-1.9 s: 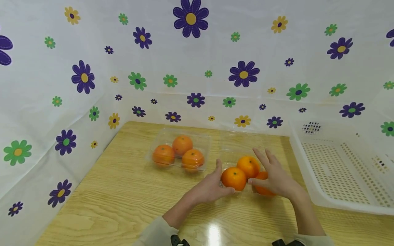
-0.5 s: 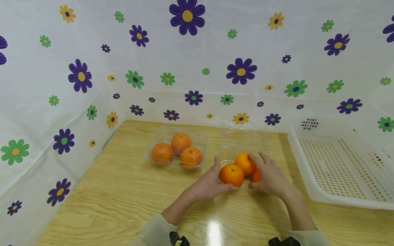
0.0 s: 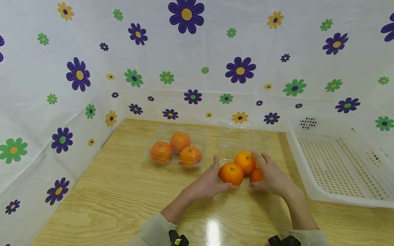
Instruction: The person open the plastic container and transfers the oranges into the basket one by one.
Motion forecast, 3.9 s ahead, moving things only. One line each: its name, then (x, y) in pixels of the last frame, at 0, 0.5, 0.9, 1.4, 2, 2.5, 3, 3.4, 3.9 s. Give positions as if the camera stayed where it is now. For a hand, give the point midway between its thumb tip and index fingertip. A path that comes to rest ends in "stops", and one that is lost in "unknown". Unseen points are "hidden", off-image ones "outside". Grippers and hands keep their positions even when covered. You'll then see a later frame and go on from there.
orange: (260, 178) (260, 178) (261, 178) (261, 177) (260, 171) (260, 167) (260, 161) (262, 154) (266, 148)
right hand: (240, 165) (243, 166) (245, 168) (244, 169) (242, 164) (245, 164) (244, 158) (245, 151) (248, 146)

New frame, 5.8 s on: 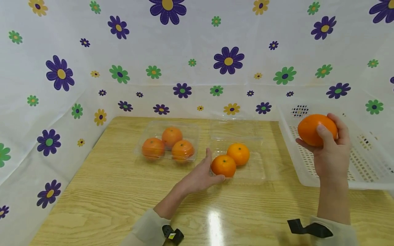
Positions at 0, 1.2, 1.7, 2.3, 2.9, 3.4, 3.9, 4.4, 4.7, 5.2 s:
orange: (318, 131) (325, 143) (315, 154) (312, 159) (309, 162) (310, 163) (311, 163) (315, 166) stops
right hand: (308, 118) (303, 136) (293, 148) (292, 156) (290, 159) (290, 161) (292, 159) (291, 145) (292, 136) (285, 134)

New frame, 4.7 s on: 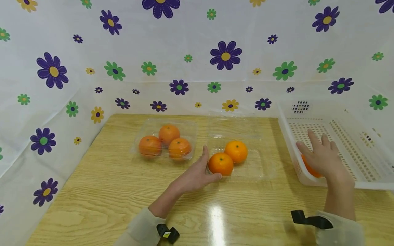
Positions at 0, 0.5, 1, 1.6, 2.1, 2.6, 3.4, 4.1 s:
right hand: (291, 134) (284, 132) (268, 131) (250, 134) (229, 139) (224, 143) (223, 149) (223, 154)

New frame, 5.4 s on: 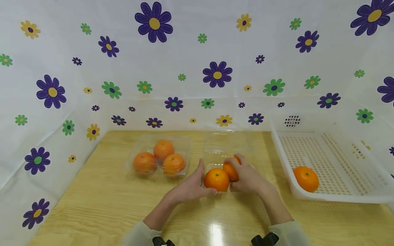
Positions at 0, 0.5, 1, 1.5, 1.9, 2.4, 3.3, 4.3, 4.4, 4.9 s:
orange: (234, 168) (233, 168) (233, 167) (235, 169) (236, 170) (237, 169) (240, 161) (245, 157) (246, 156) (259, 151)
right hand: (220, 171) (220, 170) (219, 169) (221, 170) (220, 170) (219, 170) (222, 161) (235, 142) (238, 141) (251, 136)

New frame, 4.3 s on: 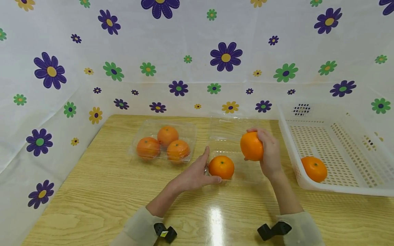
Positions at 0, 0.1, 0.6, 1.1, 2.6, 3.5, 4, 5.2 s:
orange: (252, 146) (254, 146) (268, 141) (289, 136) (354, 133) (357, 135) (360, 146) (335, 162)
right hand: (242, 131) (246, 130) (260, 125) (282, 120) (350, 128) (362, 127) (340, 132) (312, 153)

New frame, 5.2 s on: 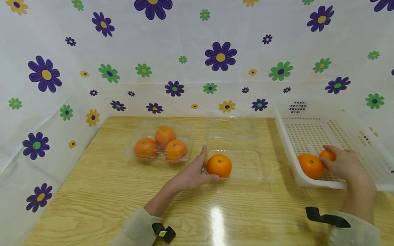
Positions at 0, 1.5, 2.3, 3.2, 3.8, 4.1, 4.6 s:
right hand: (309, 150) (310, 141) (298, 138) (283, 127) (266, 126) (256, 128) unknown

